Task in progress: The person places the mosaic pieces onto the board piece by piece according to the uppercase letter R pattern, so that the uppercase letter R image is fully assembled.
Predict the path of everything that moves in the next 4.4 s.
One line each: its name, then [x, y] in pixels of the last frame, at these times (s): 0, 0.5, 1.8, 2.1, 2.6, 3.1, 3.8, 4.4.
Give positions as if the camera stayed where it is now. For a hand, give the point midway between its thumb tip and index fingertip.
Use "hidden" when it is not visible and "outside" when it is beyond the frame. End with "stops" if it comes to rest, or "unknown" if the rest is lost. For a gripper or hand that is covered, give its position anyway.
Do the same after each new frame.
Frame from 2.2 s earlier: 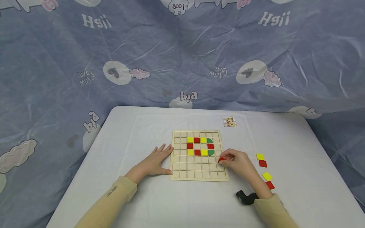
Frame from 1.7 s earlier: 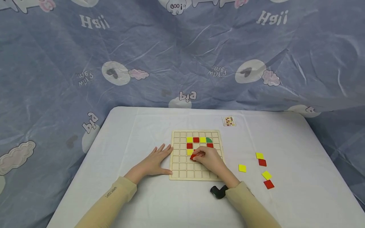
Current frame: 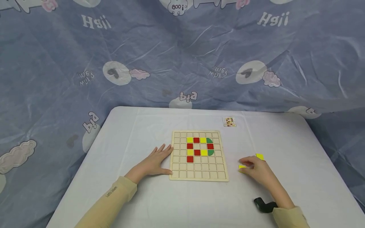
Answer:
yellow square tile: [242, 167] [242, 168] [192, 164] stops
right hand: [244, 167] [246, 170] [195, 165] [194, 166] [204, 163] [253, 158] [266, 164] [258, 165]

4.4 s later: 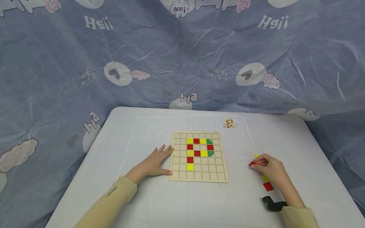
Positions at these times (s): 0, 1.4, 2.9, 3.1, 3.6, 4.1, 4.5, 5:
red square tile: [255, 163] [190, 175] stops
yellow square tile: [257, 156] [257, 156] [257, 158] [254, 157] [219, 158] [198, 157] [197, 160] [197, 160]
right hand: [257, 166] [196, 174] [260, 159] [254, 158] [220, 159] [201, 157] [200, 160] [209, 159]

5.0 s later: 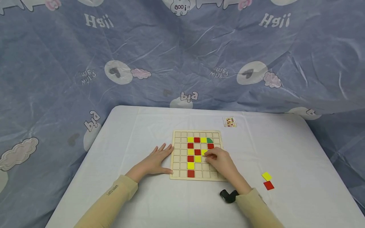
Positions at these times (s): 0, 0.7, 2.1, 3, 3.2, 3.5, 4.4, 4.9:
red square tile: [269, 186] [269, 186] [220, 162] [206, 166] stops
yellow square tile: [266, 176] [266, 176] [266, 176] [266, 176] [266, 176] [266, 176] [266, 175] [243, 167]
right hand: [210, 158] [272, 177] [224, 164] [208, 166] [209, 166] [229, 161] [269, 176] [246, 169]

